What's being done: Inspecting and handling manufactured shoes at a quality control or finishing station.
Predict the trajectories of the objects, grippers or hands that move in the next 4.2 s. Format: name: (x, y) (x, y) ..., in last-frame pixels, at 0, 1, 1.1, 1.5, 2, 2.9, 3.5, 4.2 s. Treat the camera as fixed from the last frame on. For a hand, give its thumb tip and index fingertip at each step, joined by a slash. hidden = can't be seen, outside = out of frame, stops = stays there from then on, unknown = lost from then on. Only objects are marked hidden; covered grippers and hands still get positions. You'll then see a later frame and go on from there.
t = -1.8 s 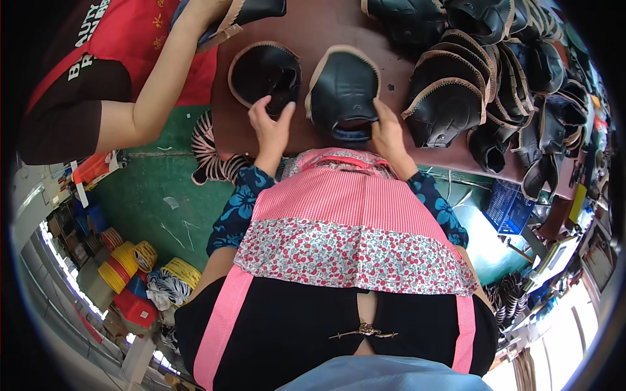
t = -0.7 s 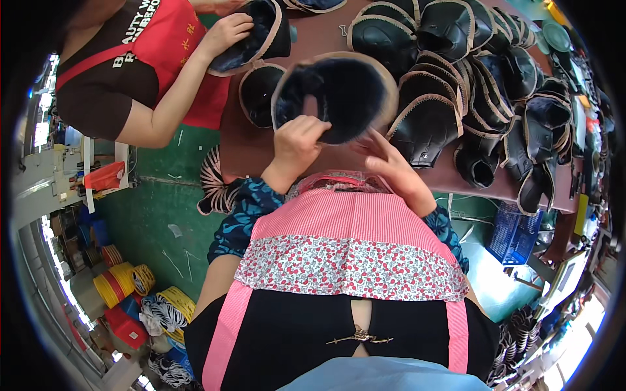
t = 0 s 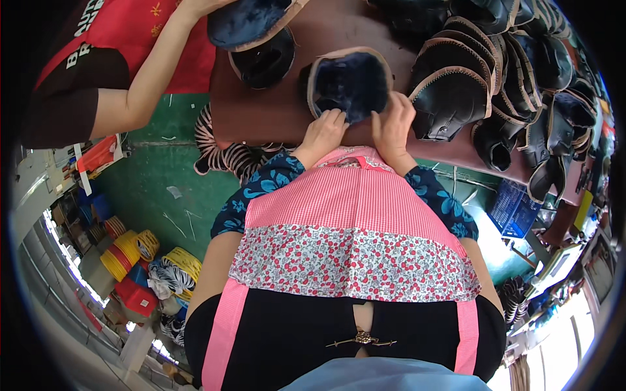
black fur-lined shoe upper: (347, 85) (360, 87) (359, 88) (362, 90) (363, 92) (363, 94) (376, 144) (318, 173)
left hand: (342, 126)/(345, 116) (336, 105)/(333, 101) (333, 107)/(332, 102) (338, 101)/(335, 97) (341, 106)/(336, 105) (337, 128)/(342, 120) (335, 114)/(340, 101) (322, 115)/(312, 111)
right hand: (376, 114)/(391, 94) (362, 96)/(361, 99) (374, 88)/(370, 91) (360, 103)/(360, 103) (352, 125)/(350, 118) (357, 131)/(346, 111) (387, 120)/(410, 84) (349, 102)/(351, 94)

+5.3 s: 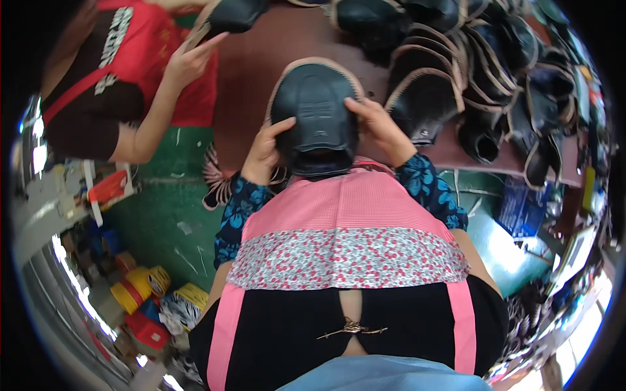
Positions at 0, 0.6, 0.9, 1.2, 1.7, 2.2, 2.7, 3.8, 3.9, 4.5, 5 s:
black fur-lined shoe upper: (316, 117) (271, 93) (259, 98) stops
black fur-lined shoe upper: (425, 106) (419, 104) (411, 110) (377, 81) (344, 85) (345, 94) (315, 124) (396, 238) (413, 242) (517, 286) (597, 243)
left hand: (291, 120)/(294, 102) (253, 104)/(237, 107) (354, 108)/(354, 106) (342, 106)/(349, 101) (320, 89)/(325, 75) (317, 117)/(319, 101) (287, 121)/(291, 107) (412, 228)/(421, 215) (436, 240)/(445, 227) (527, 296)/(534, 280) unknown
right hand: (348, 100)/(339, 102) (428, 143)/(449, 123) (437, 150)/(449, 126) (410, 136)/(422, 102) (390, 141)/(386, 106) (387, 98)/(374, 84) (350, 141)/(350, 139) (423, 217)/(427, 203) (447, 216)/(450, 209) (546, 284)/(542, 280) (610, 222)/(604, 225)

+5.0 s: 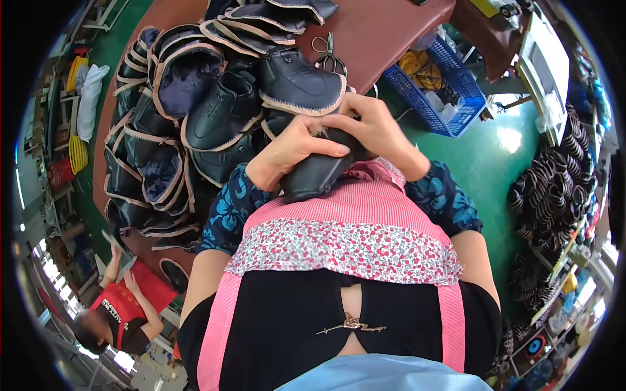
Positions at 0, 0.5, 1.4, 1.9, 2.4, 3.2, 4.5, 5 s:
black fur-lined shoe upper: (321, 164) (338, 85) (257, 41) (290, 55) (325, 34) (382, 25) (243, 4) (243, 4)
black fur-lined shoe upper: hidden hidden hidden hidden hidden hidden (240, 39) (292, 93)
left hand: (340, 145)/(345, 127) (347, 57)/(346, 51) (233, 63)/(223, 58) (282, 57)/(271, 56) (295, 33)/(296, 33) (310, 122)/(309, 140) (214, 98)/(217, 96) (255, 88)/(254, 90)
right hand: (330, 121)/(344, 120) (326, 43)/(340, 36) (295, 13)/(276, 29) (315, 23)/(297, 31) (358, 6)/(342, 15) outside/(388, 1) (207, 40)/(210, 40) (275, 38)/(269, 46)

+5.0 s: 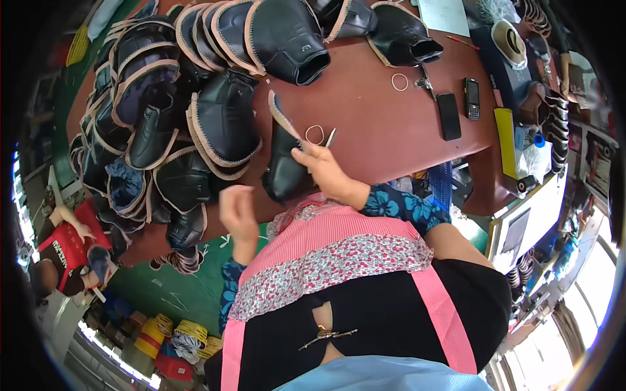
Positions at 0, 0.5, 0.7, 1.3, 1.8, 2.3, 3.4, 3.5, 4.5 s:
black fur-lined shoe upper: (289, 41) (289, 41) (289, 41) (305, 18) (333, 24) (355, 135) stops
black fur-lined shoe upper: (287, 156) (260, 204) (278, 188) (297, 162) (297, 172) (297, 172) (297, 172) (297, 172) (296, 159)
black fur-lined shoe upper: (403, 35) (403, 35) (403, 35) (403, 35) (402, 34) (444, 7) (427, 21) stops
nested stack of black shoe uppers: (342, 17) (342, 17) (342, 17) (342, 17) (342, 17) outside (239, 18) (245, 15) hidden
black-handled scissors: (328, 143) (323, 149) (362, 138) (398, 135) stops
left hand: (248, 194)/(246, 193) (306, 229)/(297, 226) (318, 218)/(308, 212) (336, 189)/(327, 190) (326, 100)/(320, 70) outside (258, 20)/(243, 16) (271, 3)/(257, 3) (330, 192)/(318, 191)
right hand: (293, 150)/(283, 146) (323, 189)/(307, 179) (360, 174)/(347, 163) (295, 71)/(299, 52) (417, 56)/(424, 43) (460, 24)/(469, 19) (309, 8)/(313, 2) (308, 23)/(307, 10) (336, 156)/(339, 152)

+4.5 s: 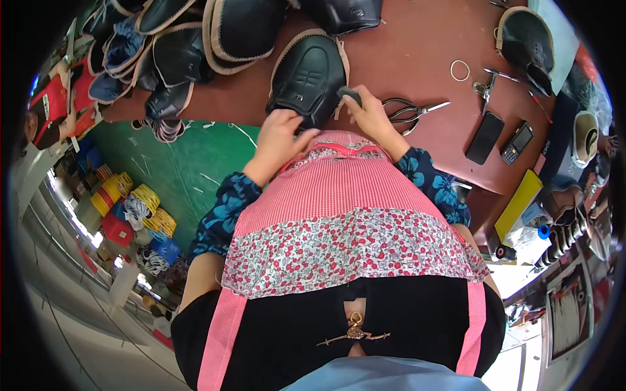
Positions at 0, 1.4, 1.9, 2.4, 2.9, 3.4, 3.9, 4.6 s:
black fur-lined shoe upper: (307, 78) (337, 59) (348, 91) (345, 72) (345, 55) (353, 66) (355, 46) (380, 69)
small gray rubbing block: (349, 95) (379, 60) (385, 75) hidden hidden hidden (447, 68) hidden
left hand: (314, 131)/(303, 123) (322, 170)/(327, 156) (330, 180)/(346, 160) (333, 173)/(345, 149) (342, 191)/(348, 173) (345, 184)/(352, 165) (350, 172)/(357, 166) (280, 165)/(247, 134)
right hand: (344, 98)/(351, 96) (348, 111)/(367, 124) (376, 134)/(387, 154) (336, 160)/(363, 167) (369, 164)/(381, 156) (370, 153)/(382, 152) (455, 90)/(458, 84) (430, 123)/(421, 91)

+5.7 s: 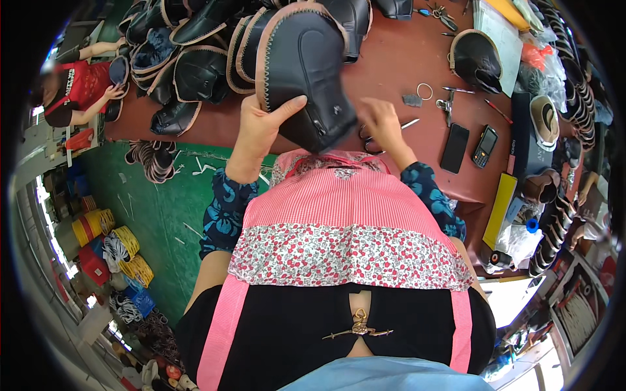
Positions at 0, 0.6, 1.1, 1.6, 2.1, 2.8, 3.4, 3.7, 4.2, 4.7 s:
black fur-lined shoe upper: (304, 76) (343, 111) (342, 118) (346, 118) (342, 122) (344, 123) (343, 124) (346, 120) (364, 115) (348, 110)
left hand: (303, 100)/(302, 92) (328, 140)/(330, 124) (328, 138)/(327, 129) (324, 123)/(324, 117) (322, 125)/(326, 121) (329, 127)/(327, 122) (319, 149)/(328, 133) (322, 137)/(334, 128) (343, 122)/(350, 114) (329, 109)/(335, 101)
right hand: (360, 114)/(362, 99) (385, 130)/(381, 121) (336, 146)/(340, 129) (333, 144)/(329, 133) (351, 127)/(352, 124) (336, 142)/(335, 135) (342, 153)/(337, 143) (344, 153)/(341, 134) (406, 93)/(406, 78) (388, 99)/(379, 93)

